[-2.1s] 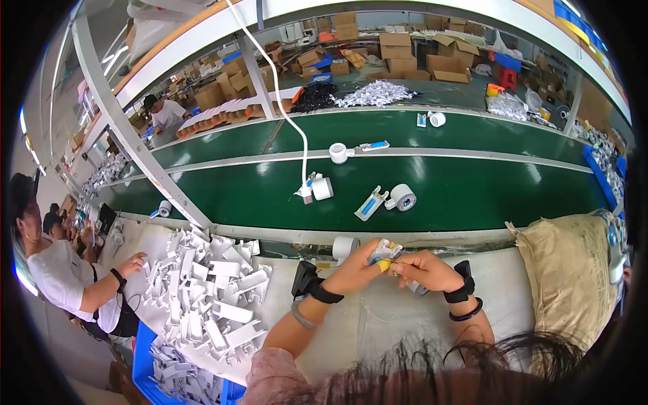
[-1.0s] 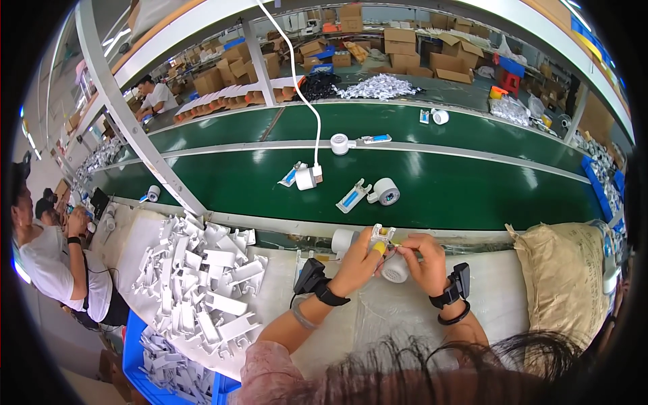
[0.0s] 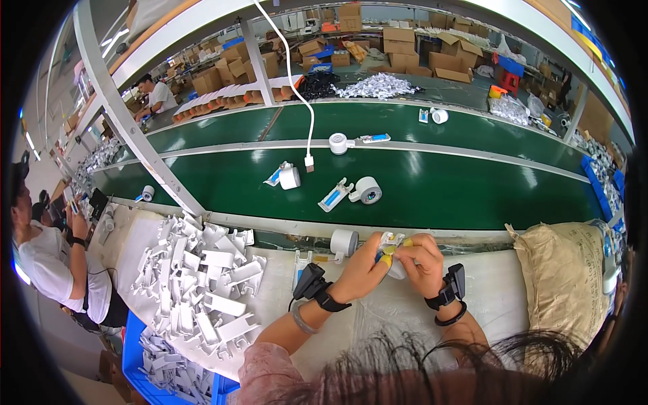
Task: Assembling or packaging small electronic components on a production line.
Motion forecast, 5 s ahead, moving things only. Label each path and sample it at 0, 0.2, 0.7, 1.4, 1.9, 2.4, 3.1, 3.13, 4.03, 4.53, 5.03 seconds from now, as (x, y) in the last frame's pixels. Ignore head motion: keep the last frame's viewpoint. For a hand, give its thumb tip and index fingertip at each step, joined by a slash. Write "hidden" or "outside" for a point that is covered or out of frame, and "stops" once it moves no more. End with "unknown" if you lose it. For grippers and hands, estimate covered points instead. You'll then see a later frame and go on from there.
white mini fan with open handle and blue battery: (392, 255) (392, 255) (393, 256) (390, 259) (412, 237) (438, 201) stops
white mini fan with open handle and blue battery: (350, 143) (350, 143) (350, 143) (350, 143) (350, 143) (350, 143) (357, 144) (357, 143) (407, 249) (409, 276) (393, 249)
left hand: (387, 259)/(388, 242) (387, 258)/(388, 240) (392, 259)/(392, 242) (386, 257)/(388, 241) (387, 257)/(387, 232) (366, 228)/(373, 208) (347, 154)/(342, 136) (348, 155)/(342, 137) (401, 267)/(393, 242) (395, 269)/(398, 236) (389, 252)/(385, 237)
right hand: (399, 255)/(400, 252) (398, 257)/(400, 252) (399, 254)/(401, 251) (396, 256)/(398, 252) (430, 226)/(432, 222) (389, 256)/(394, 234) (393, 257)/(395, 237) (392, 257)/(395, 238) (409, 232)/(399, 238) (407, 268)/(405, 275) (408, 245)/(411, 242)

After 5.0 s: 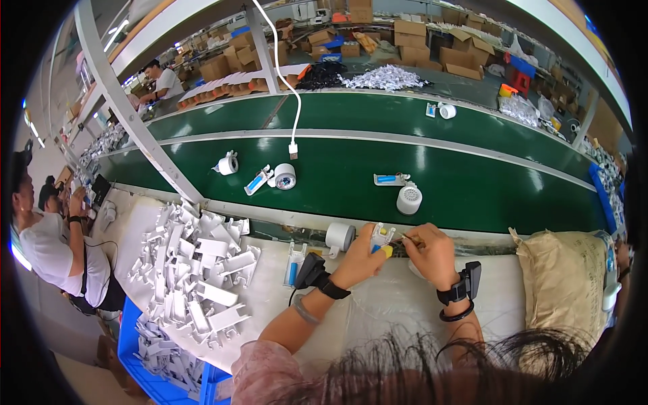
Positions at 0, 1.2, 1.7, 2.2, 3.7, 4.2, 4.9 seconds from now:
white mini fan with open handle and blue battery: (391, 246) (389, 250) (389, 250) (390, 251) (438, 216) stops
left hand: (386, 249)/(383, 233) (387, 250)/(392, 231) (386, 249)/(391, 234) (389, 250)/(392, 230) (344, 218)/(342, 197) (310, 260)/(303, 242) (321, 272)/(317, 258)
right hand: (406, 243)/(409, 240) (399, 249)/(399, 246) (399, 247)/(400, 244) (399, 249)/(400, 244) (471, 215)/(476, 197) unknown

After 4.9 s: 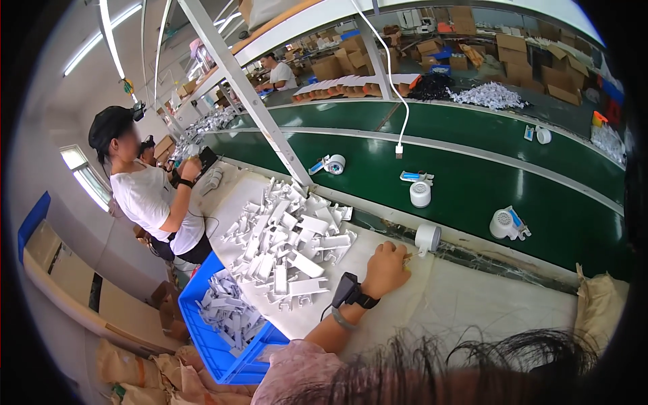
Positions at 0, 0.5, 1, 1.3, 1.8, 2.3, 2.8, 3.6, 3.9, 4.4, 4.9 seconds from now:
white mini fan with open handle and blue battery: (423, 241) (443, 271) (463, 276) (463, 277) (453, 272) (454, 282) (461, 271) (464, 257) (467, 257) stops
left hand: (403, 268)/(403, 254) (452, 266)/(458, 240) (470, 288)/(480, 247) (460, 282)/(467, 239) (451, 258)/(452, 237) (455, 272)/(464, 245) (450, 264)/(457, 241) (458, 257)/(467, 238) (460, 261)/(468, 242) stops

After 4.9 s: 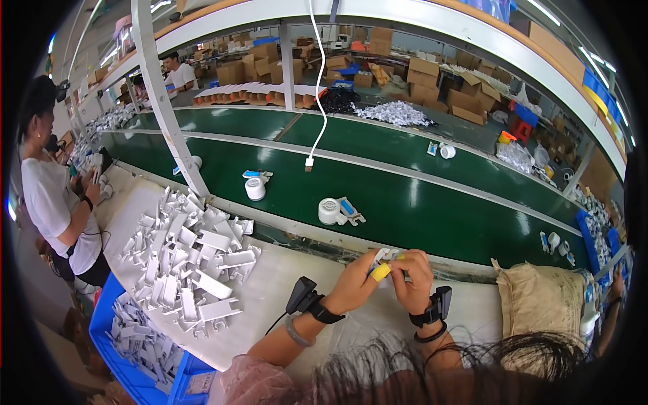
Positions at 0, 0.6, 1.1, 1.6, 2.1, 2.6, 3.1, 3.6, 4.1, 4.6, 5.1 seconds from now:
white mini fan with open handle and blue battery: (384, 266) (376, 277) (363, 273) (354, 269) (373, 191) (373, 191) (373, 191) (373, 191) (371, 187) (368, 233) (387, 336)
left hand: (382, 272)/(385, 253) (374, 265)/(381, 268) (352, 246)/(370, 262) (353, 244)/(366, 258) (354, 226)/(348, 216) (381, 296)/(387, 296) (385, 294)/(389, 295) (389, 292)/(392, 294) (394, 292)/(401, 292) (354, 247)/(358, 243) (397, 338)/(390, 341)
right hand: (391, 267)/(394, 265) (397, 266)/(398, 259) (413, 259)/(415, 258) (411, 270)/(413, 265) (409, 267)/(412, 264) (376, 267)/(383, 270) (378, 267)/(385, 269) (384, 262)/(387, 264) (350, 194)/(361, 203) (367, 248)/(363, 248) (406, 330)/(398, 313)

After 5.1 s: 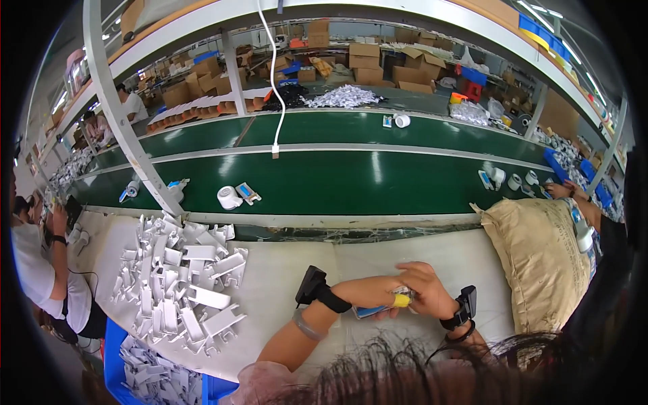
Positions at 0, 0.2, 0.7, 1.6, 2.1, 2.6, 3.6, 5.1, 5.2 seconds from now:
white mini fan with open handle and blue battery: (393, 303) (400, 295) (398, 286) (396, 279) (398, 280) (398, 280) (393, 278) (400, 299) (399, 298)
left hand: (404, 297)/(398, 303) (393, 293)/(392, 296) (390, 264)/(393, 263) (395, 276)/(399, 266) (397, 281)/(404, 269) (397, 282)/(403, 270) (396, 267)/(403, 264) (411, 289)/(415, 293) (411, 290)/(416, 289)
right hand: (409, 289)/(397, 274) (412, 291)/(410, 287) (419, 279)/(407, 284) (410, 277)/(414, 272) (410, 280)/(413, 275) (410, 280)/(413, 276) (402, 282)/(411, 267) (421, 261)/(430, 257) (417, 263)/(422, 265)

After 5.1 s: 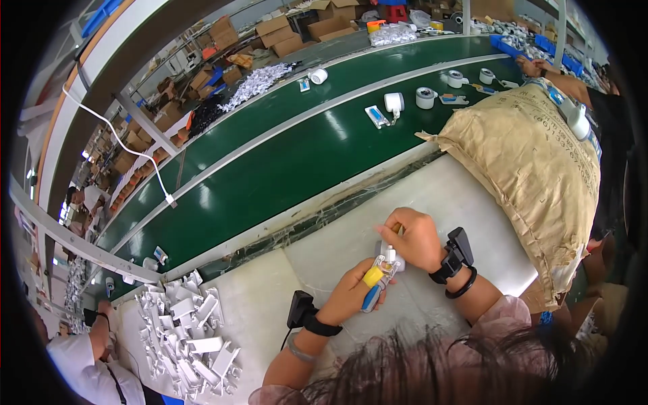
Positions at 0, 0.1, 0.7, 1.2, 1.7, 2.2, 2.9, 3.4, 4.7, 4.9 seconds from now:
white mini fan with open handle and blue battery: (383, 273) (382, 273) (368, 246) (380, 255) (370, 272) (357, 269) (331, 252) (331, 253) (334, 221) (333, 204)
white plastic handle cover: (225, 358) (225, 358) (225, 358) (225, 358) (225, 358) (225, 358) (225, 358) (225, 358) (226, 358) (226, 341)
left hand: (378, 269)/(390, 267) (378, 270)/(389, 262) (348, 257)/(369, 252) (369, 264)/(381, 259) (361, 258)/(376, 258) (351, 249)/(354, 239) (326, 241)/(324, 227) (327, 239)/(325, 232) (310, 281)/(312, 269) (309, 215)/(312, 208)
right hand: (381, 231)/(392, 220) (378, 233)/(388, 231) (383, 234)/(378, 204) (392, 251)/(376, 220) (381, 271)/(366, 233) (363, 268)/(355, 230) (357, 280)/(348, 251) (352, 292)/(345, 255) (239, 347)/(226, 346) (251, 333)/(223, 334)

